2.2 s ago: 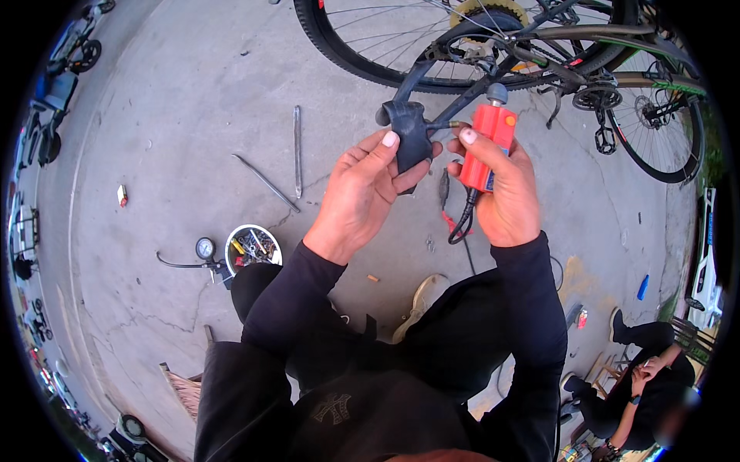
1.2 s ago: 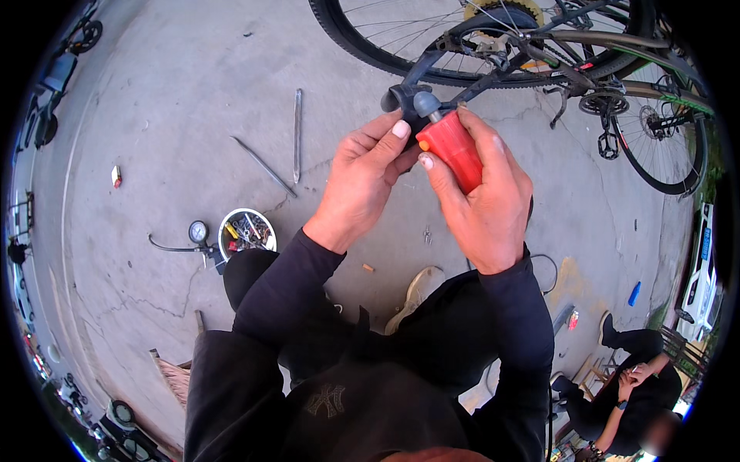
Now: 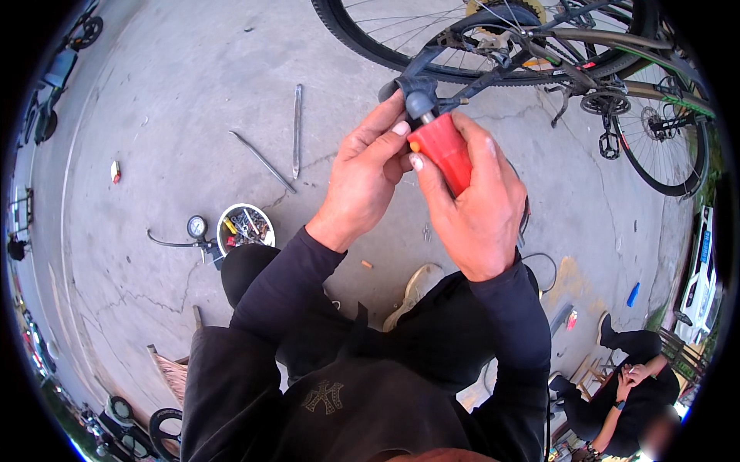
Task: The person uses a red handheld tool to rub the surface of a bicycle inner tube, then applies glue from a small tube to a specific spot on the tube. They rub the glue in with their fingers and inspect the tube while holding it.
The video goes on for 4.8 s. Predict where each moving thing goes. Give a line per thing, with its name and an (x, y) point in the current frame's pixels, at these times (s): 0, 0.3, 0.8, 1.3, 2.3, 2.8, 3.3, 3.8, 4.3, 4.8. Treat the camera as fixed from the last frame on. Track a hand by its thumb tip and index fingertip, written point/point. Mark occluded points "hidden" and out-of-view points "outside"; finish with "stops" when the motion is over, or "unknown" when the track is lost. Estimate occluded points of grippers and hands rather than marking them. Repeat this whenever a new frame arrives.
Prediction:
black bicycle inner tube: (416, 92) (413, 96) (411, 95) (412, 105) (410, 93) (409, 90) (408, 90) (402, 114) (402, 119) (401, 111)
red handheld rotary grinder: (443, 150) (440, 158) (437, 153) (456, 140) (445, 152) (445, 156) (473, 133) (477, 141) (470, 148) (479, 130)
left hand: (401, 122)/(412, 92) (380, 113)/(412, 87) (368, 106)/(405, 87) (376, 106)/(410, 87) (373, 105)/(408, 85) (362, 101)/(403, 87) (373, 90)/(407, 65) (367, 93)/(377, 94) (382, 93)/(370, 103) (376, 87)/(359, 88)
right hand: (426, 160)/(462, 112) (424, 169)/(456, 122) (421, 164)/(454, 119) (435, 150)/(474, 106) (428, 163)/(461, 114) (427, 167)/(456, 123) (451, 119)/(457, 113) (444, 148)/(455, 118) (432, 145)/(453, 128) (431, 141)/(450, 122)

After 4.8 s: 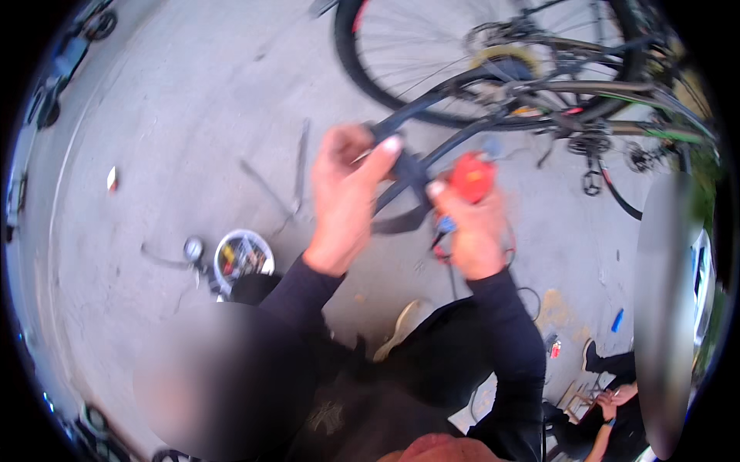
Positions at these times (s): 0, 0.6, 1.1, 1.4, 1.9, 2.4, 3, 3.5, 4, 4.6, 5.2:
black bicycle inner tube: (407, 165) (459, 126) (466, 138) (479, 138) (450, 171) (395, 148) (405, 165) (418, 180) (420, 200) (424, 192) (427, 190)
red handheld rotary grinder: (471, 181) (484, 148) (501, 147) (512, 160) (503, 178) (452, 172) (451, 193) (465, 205) (463, 220) (455, 226) (451, 227)
left hand: (389, 144)/(373, 144) (454, 96)/(459, 86) (463, 126)/(454, 95) (482, 155)/(463, 85) (450, 188)/(436, 132) (395, 168)/(382, 101) (399, 190)/(404, 122) (405, 213)/(421, 141) (405, 217)/(439, 159) (403, 218)/(439, 162) (404, 220)/(442, 167)
right hand: (430, 191)/(446, 175) (456, 155)/(465, 132) (483, 146)/(489, 134) (492, 166)/(498, 149) (465, 187)/(485, 159) (409, 183)/(434, 154) (415, 204)/(437, 176) (438, 219)/(472, 179) (456, 236)/(467, 189) (451, 240)/(456, 197) (450, 240)/(454, 201)

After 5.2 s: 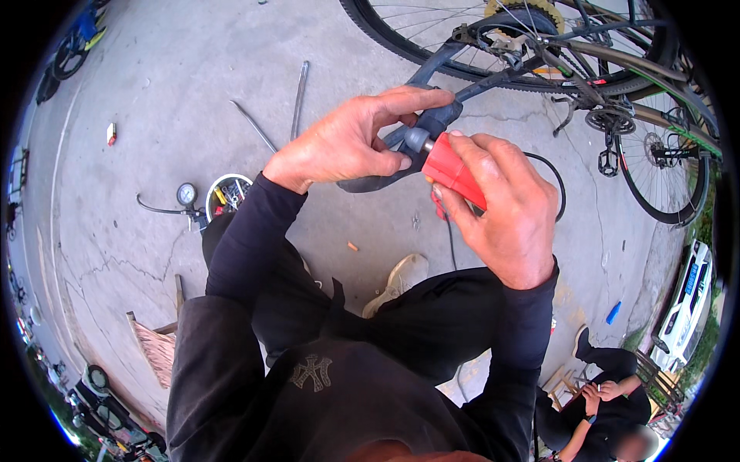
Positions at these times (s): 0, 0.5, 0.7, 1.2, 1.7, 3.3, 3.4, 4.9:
black bicycle inner tube: (430, 125) (431, 123) (427, 135) (430, 130) (435, 122) (429, 109) (425, 105) (384, 82)
red handheld rotary grinder: (454, 170) (463, 160) (473, 155) (477, 157) (468, 168) (524, 157) (520, 154) (494, 105)
left hand: (400, 157)/(450, 101) (401, 159)/(448, 97) (399, 155)/(447, 94) (400, 156)/(448, 93) (400, 154)/(450, 92) (396, 136)/(429, 57) (398, 134)/(429, 55) (387, 93)/(388, 46)
right hand: (452, 186)/(460, 139) (458, 177)/(474, 127) (467, 170)/(486, 123) (468, 174)/(485, 127) (462, 184)/(478, 136) (530, 145)/(523, 117) (532, 142)/(519, 116) (505, 95)/(478, 92)

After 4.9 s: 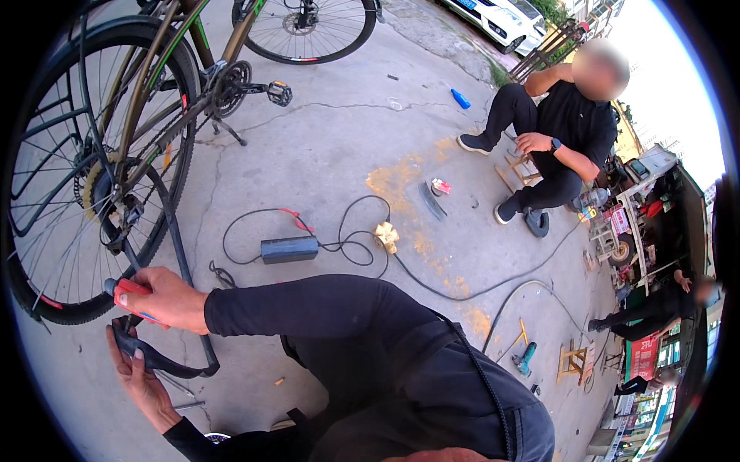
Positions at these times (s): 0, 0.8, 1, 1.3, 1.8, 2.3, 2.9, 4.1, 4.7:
black bicycle inner tube: (132, 343) (134, 342) (135, 342) (135, 342) (126, 349) (131, 343) (141, 345) (133, 333) (137, 362)
red handheld rotary grinder: (135, 296) (136, 294) (137, 294) (137, 295) (138, 296) (145, 291) (147, 334) (147, 303) (135, 324)
left hand: (136, 349)/(112, 326) (147, 350)/(115, 323) (148, 351)/(116, 322) (148, 351)/(116, 322) (139, 359)/(106, 329) (147, 356)/(111, 322) (160, 364)/(118, 325) (160, 362)/(125, 332) (124, 370)/(138, 354)
right hand: (122, 298)/(131, 298) (122, 293)/(133, 302) (124, 296)/(133, 300) (125, 298)/(134, 299) (128, 301)/(136, 302) (145, 314)/(136, 288) (165, 338)/(125, 322) (142, 322)/(136, 304) (139, 351)/(130, 324)

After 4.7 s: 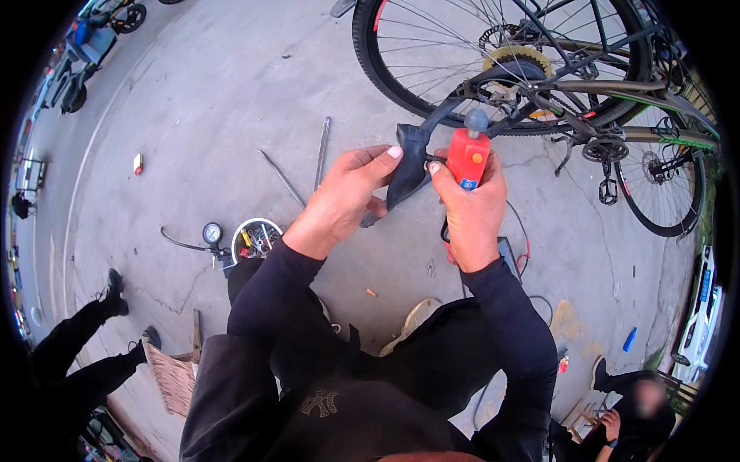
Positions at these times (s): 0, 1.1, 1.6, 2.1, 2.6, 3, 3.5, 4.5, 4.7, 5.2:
black bicycle inner tube: (409, 159) (443, 143) (457, 128) (461, 124) (459, 119) (457, 121) (457, 118) (455, 119) (456, 119) (453, 124)
red handheld rotary grinder: (467, 158) (502, 158) (502, 176) (499, 173) (490, 171) (493, 166) (490, 170) (483, 170) (482, 178) (489, 178)
left hand: (402, 145)/(408, 156) (426, 143)/(448, 145) (440, 127)/(463, 128) (449, 126)/(472, 123) (452, 126)/(473, 127) (445, 127)/(468, 128) (446, 124)/(468, 123) (441, 126)/(464, 127) stops
right hand: (434, 165)/(456, 148) (475, 158)/(499, 143) (482, 185)/(518, 158) (478, 182)/(519, 146) (473, 180)/(513, 140) (474, 178)/(508, 141) (471, 181)/(509, 141) (466, 181)/(502, 142) (466, 188)/(501, 149) (471, 187)/(507, 149)

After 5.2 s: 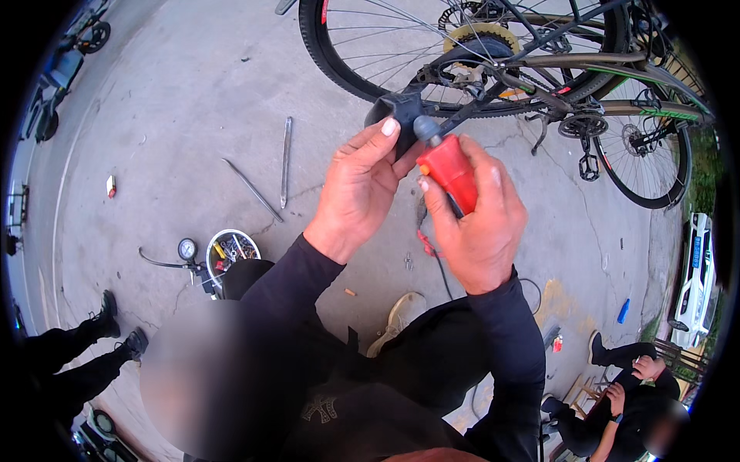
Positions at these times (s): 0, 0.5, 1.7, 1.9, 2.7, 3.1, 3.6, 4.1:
black bicycle inner tube: (404, 115) (407, 118) (405, 117) (405, 111) (402, 108) (403, 126) (300, 139) (423, 172)
red handheld rotary grinder: (449, 172) (451, 173) (448, 169) (433, 183) (429, 180) (448, 163) (435, 203) (303, 268)
left hand: (387, 119)/(413, 114) (393, 122)/(419, 119) (385, 120)/(412, 112) (377, 113)/(407, 105) (363, 112)/(399, 99) (380, 126)/(404, 117) (281, 108)/(297, 97) (430, 201)/(417, 162)
right hand: (429, 183)/(466, 138) (432, 183)/(469, 136) (425, 176)/(460, 132) (416, 188)/(447, 141) (418, 181)/(451, 134) (426, 170)/(462, 125) (456, 179)/(454, 173) (344, 275)/(347, 258)

